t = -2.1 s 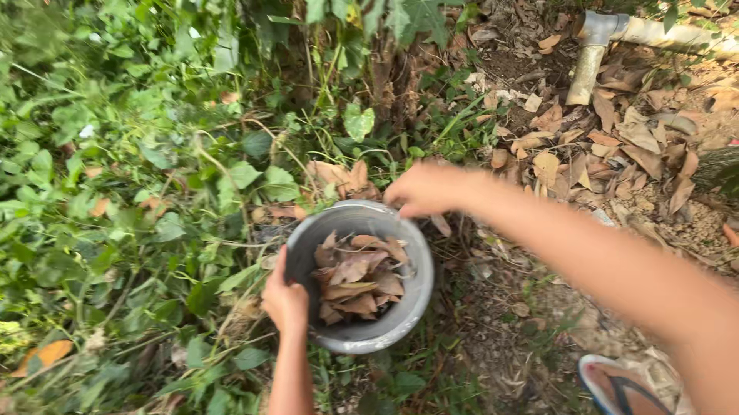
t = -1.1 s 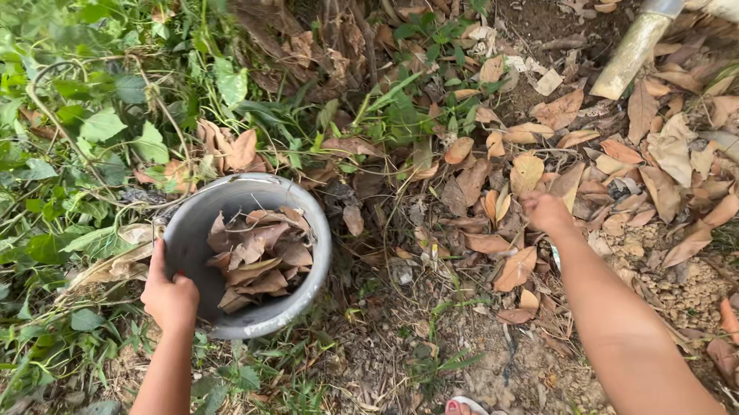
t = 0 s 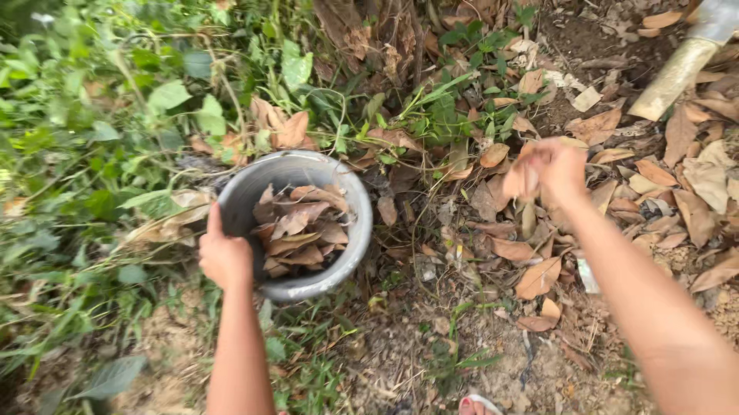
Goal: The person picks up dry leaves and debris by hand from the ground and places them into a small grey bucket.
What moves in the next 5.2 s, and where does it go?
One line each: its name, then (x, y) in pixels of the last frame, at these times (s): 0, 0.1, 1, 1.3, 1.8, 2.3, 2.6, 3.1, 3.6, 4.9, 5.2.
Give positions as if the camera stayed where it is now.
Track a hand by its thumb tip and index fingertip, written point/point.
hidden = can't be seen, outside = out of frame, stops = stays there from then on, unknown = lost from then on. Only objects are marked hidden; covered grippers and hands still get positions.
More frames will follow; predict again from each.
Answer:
bunch of orange dry leaves: (522, 178) (502, 151) (300, 216) stops
bunch of broad brown dry leaves: (490, 197) (490, 197) (490, 197) (490, 197) (494, 194) (496, 197) (520, 179) (338, 157) (241, 260) stops
long olive leaf with an orange leaf: (458, 159) (458, 159) (458, 159) (458, 159) (458, 159) (458, 159) (458, 159) (458, 159) (458, 159) (473, 170) (488, 176)
right hand: (533, 158)/(535, 146) (516, 129)/(520, 116) (354, 153)/(350, 144) (484, 171)/(484, 165) (492, 211)/(509, 189) (492, 207)/(504, 192) (523, 193)/(527, 189) (373, 173)/(370, 164) (300, 214)/(297, 202) (483, 182)/(495, 179) (498, 179)/(516, 177)

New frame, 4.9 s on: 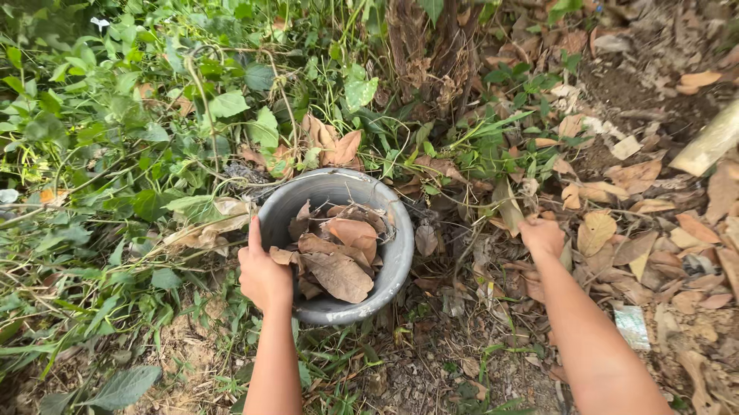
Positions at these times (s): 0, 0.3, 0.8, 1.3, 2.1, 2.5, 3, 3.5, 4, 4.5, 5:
small grey bucket: (334, 246) (332, 243) (332, 243) (333, 242) (331, 242) (330, 243) (328, 243) (321, 245) (412, 246) (430, 244) (432, 248)
long olive leaf with an orange leaf: (508, 209) (528, 216) (443, 180) (316, 258) (474, 247) stops
small pale brown leaf: (425, 240) (425, 240) (425, 240) (425, 240) (425, 240) (424, 240) (380, 211) hidden hidden hidden hidden
left hand: (277, 254)/(252, 218) (275, 249)/(251, 217) (276, 248)/(250, 218) (267, 256)/(250, 218) (269, 255)/(249, 217) (267, 256)/(248, 218) (270, 253)/(249, 220) (257, 258)/(242, 225) (354, 260)/(344, 224) (378, 257)/(368, 223) (377, 260)/(367, 228)
right hand: (520, 222)/(530, 219) (540, 221)/(557, 221) (463, 174)/(477, 170) (347, 268)/(345, 261) (427, 224)/(422, 219) (431, 237)/(434, 231) (394, 217)/(395, 206) (573, 140)/(567, 121) (592, 255)/(590, 246) (588, 242)/(594, 230) (565, 273)/(579, 243)

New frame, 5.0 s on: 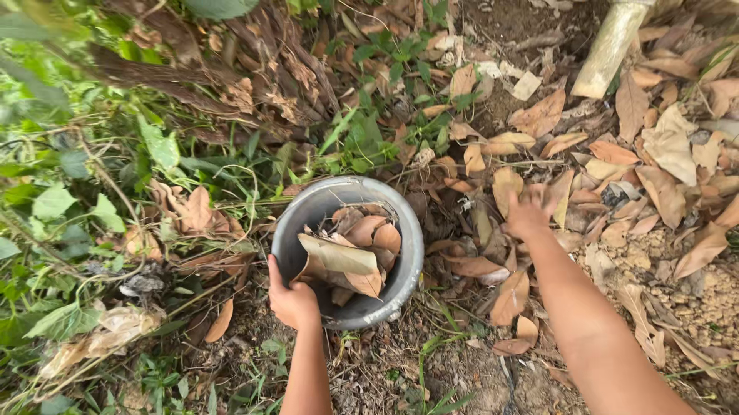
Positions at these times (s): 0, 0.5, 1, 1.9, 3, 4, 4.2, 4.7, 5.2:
broad yellow leaf with brown leaves: (507, 190) (502, 189) (501, 178) (335, 258) (324, 236) stops
white and green wrapper: (562, 275) (562, 275) (562, 275) (562, 275) (562, 275) (509, 262) (512, 269) (505, 271) (540, 233)
bunch of orange-tan dry leaves: (509, 299) (509, 299) (509, 299) (509, 299) (509, 299) (509, 299) (509, 299) (507, 301) (515, 264)
left hand: (292, 285)/(269, 257) (296, 289)/(270, 261) (301, 288)/(274, 261) (306, 292)/(281, 253) (298, 298)/(272, 258) (295, 296)/(270, 256) (296, 298)/(271, 258) (297, 296)/(273, 256) (305, 294)/(280, 255)
right hand: (505, 224)/(511, 189) (481, 232)/(492, 196) (508, 192)/(519, 188) (365, 271)/(370, 260) (573, 277)/(591, 249) (515, 259)/(516, 252) (509, 261)/(511, 254) (508, 260)/(506, 254) (548, 226)/(545, 220)

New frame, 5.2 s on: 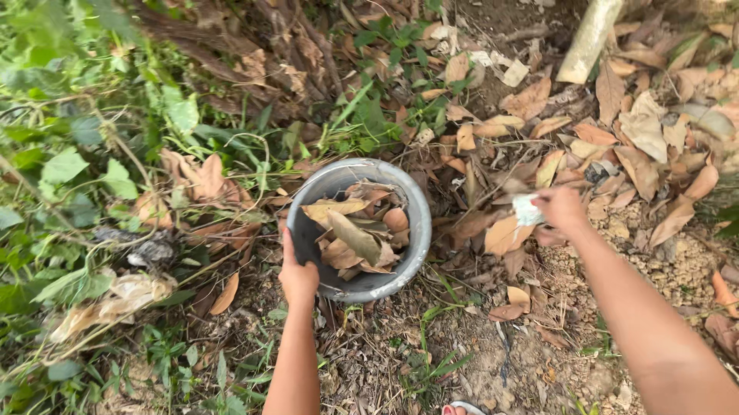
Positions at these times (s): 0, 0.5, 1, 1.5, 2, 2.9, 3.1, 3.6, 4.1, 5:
small grey bucket: (358, 231) (364, 226) (363, 225) (363, 226) (351, 228) (243, 260) (244, 269) (246, 265) stops
white and green wrapper: (528, 209) (510, 147) (373, 224) (369, 204) (246, 217) stops
bunch of orange-tan dry leaves: (506, 234) (471, 182) (347, 257) (237, 278) stops
oblong brown dry leaf: hidden hidden hidden hidden hidden (328, 226) (328, 226) (328, 226) (337, 226) (355, 216)
left hand: (308, 266)/(284, 229) (314, 265)/(287, 224) (312, 266)/(283, 224) (309, 266)/(283, 226) (291, 273)/(264, 232) (201, 316)/(162, 290) (197, 316)/(156, 291) (193, 313)/(156, 286) (195, 308)/(155, 286) (199, 312)/(156, 285)
right hand: (535, 205)/(532, 200) (521, 141)/(526, 129) (380, 213)/(368, 207) (376, 208)/(381, 194) (376, 185)/(375, 170) (367, 162)/(362, 156) (378, 187)/(374, 183) (357, 233)/(355, 224) (351, 233)/(350, 217) (374, 221)/(372, 216)

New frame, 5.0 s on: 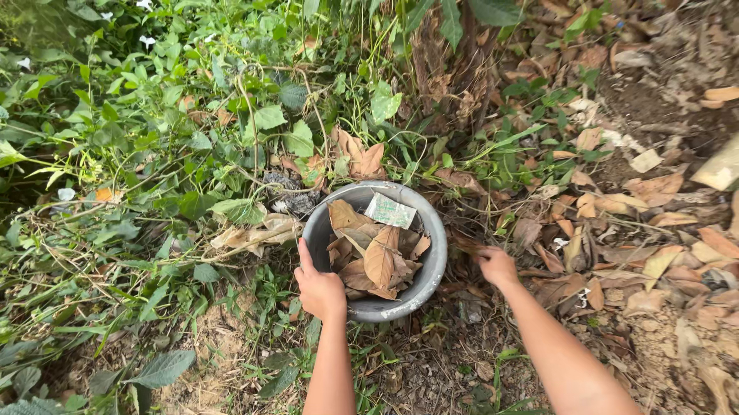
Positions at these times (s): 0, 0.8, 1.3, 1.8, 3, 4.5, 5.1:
oblong brown dry leaf: (466, 244) (394, 224) (379, 238) (396, 235) stops
reddish-brown oval leaf: hidden hidden hidden hidden (522, 290) (406, 263) (406, 263)
right hand: (476, 256)/(474, 250) (426, 237)/(414, 227) (402, 259)/(392, 240) (519, 241)/(519, 227) (515, 305)/(515, 304) (512, 260)/(511, 251) (465, 308)/(453, 299)

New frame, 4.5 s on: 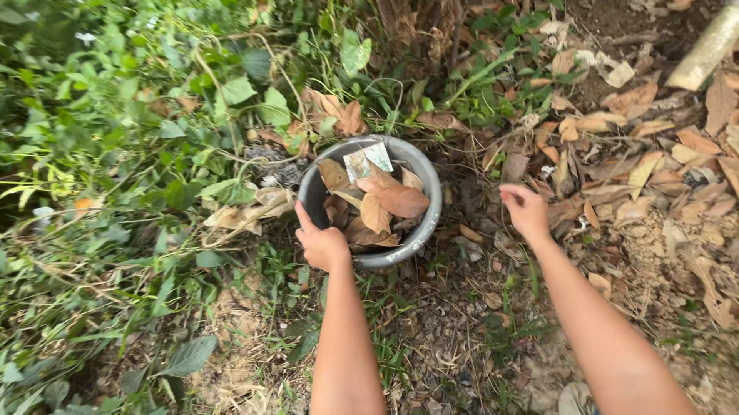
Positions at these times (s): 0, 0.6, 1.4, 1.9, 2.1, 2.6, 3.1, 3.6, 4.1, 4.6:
pair of narrow dry leaves: (470, 233) (467, 238) (484, 205) (470, 132) (410, 154) stops
dark grey-brown dry leaf: hidden hidden hidden hidden hidden hidden (455, 234) (456, 229) (466, 209) (468, 140)
right hand: (502, 195)/(500, 186) (464, 251)/(453, 245) (494, 200)/(494, 194) (482, 140)/(479, 137) (424, 164)/(421, 161) (480, 170)/(475, 166) (451, 250)/(443, 244) (466, 260)/(451, 241) (485, 224)/(482, 226) (489, 170)/(482, 170)

